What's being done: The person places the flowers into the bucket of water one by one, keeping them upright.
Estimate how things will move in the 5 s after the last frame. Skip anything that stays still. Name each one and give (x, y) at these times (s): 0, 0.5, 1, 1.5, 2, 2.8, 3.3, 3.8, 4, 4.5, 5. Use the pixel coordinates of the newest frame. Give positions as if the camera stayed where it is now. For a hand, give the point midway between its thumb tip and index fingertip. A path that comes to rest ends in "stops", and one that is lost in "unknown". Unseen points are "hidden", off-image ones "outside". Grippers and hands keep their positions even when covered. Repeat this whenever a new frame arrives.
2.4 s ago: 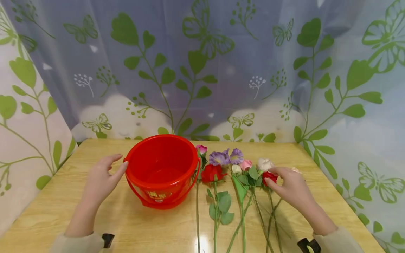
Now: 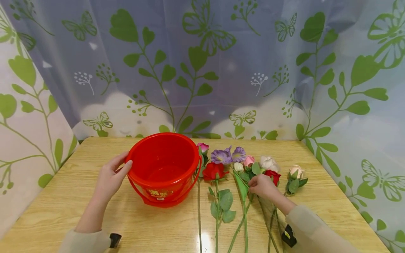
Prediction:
purple iris: (228, 157) (228, 157) (227, 154) (231, 145) (240, 130) (253, 118) (255, 107) (251, 95) (251, 86) (256, 56) (274, 30)
right hand: (246, 185) (245, 185) (246, 184) (247, 178) (248, 168) (246, 158) (242, 149) (237, 140) (234, 134) (228, 113) (220, 93)

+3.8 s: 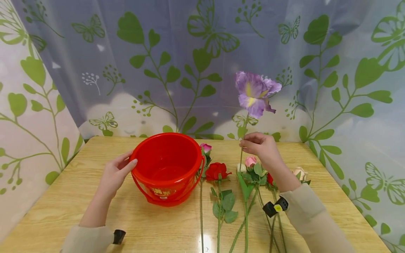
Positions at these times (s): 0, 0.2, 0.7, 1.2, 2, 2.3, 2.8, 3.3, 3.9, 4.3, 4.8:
purple iris: (254, 96) (254, 88) (259, 58) (277, 32) (208, 75) (194, 85) (183, 103) (178, 111) (162, 115) stops
right hand: (239, 140) (237, 135) (231, 114) (224, 94) (189, 124) (184, 132) (180, 141) (177, 145) (177, 148) (182, 147) (198, 149)

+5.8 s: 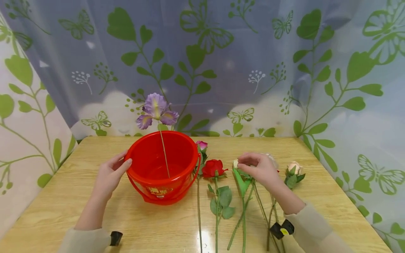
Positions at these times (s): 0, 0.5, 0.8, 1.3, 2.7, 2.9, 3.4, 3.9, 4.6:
small red rose: (270, 176) (270, 176) (270, 176) (270, 176) (270, 176) (271, 176) (272, 177) (275, 167) (276, 144)
right hand: (235, 161) (256, 166) (264, 170) (275, 174) (273, 206) (272, 207) (272, 209) (275, 201) (270, 179)

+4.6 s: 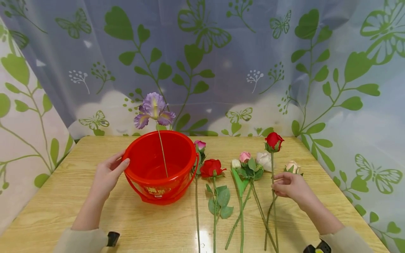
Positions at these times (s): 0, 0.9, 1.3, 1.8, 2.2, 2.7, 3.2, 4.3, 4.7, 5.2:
small red rose: (273, 143) (255, 125) (249, 119) (242, 109) (241, 96) (249, 74) (273, 47) (210, 77) (189, 91) (175, 99)
right hand: (268, 179) (248, 165) (239, 160) (230, 151) (226, 142) (226, 127) (231, 106) (192, 124) (181, 134) (176, 141)

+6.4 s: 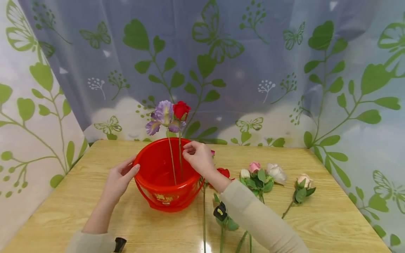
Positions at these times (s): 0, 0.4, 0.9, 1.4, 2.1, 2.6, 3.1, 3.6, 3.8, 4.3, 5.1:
right hand: (185, 149) (184, 150) (193, 153) (218, 162) (253, 172) (274, 179) (278, 188) (270, 198) (269, 201) (265, 204) (265, 208)

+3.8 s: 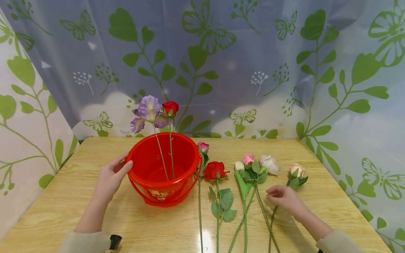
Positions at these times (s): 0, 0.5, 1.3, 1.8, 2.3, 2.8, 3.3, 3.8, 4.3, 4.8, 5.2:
light pink rose with leaves: (249, 162) (249, 162) (249, 162) (250, 159) (251, 151) (253, 136) (248, 118) (240, 102) (236, 83) (232, 67) (234, 52)
right hand: (263, 193) (260, 196) (259, 199) (259, 197) (259, 191) (259, 179) (250, 166) (239, 155) (230, 142) (220, 131) (213, 119)

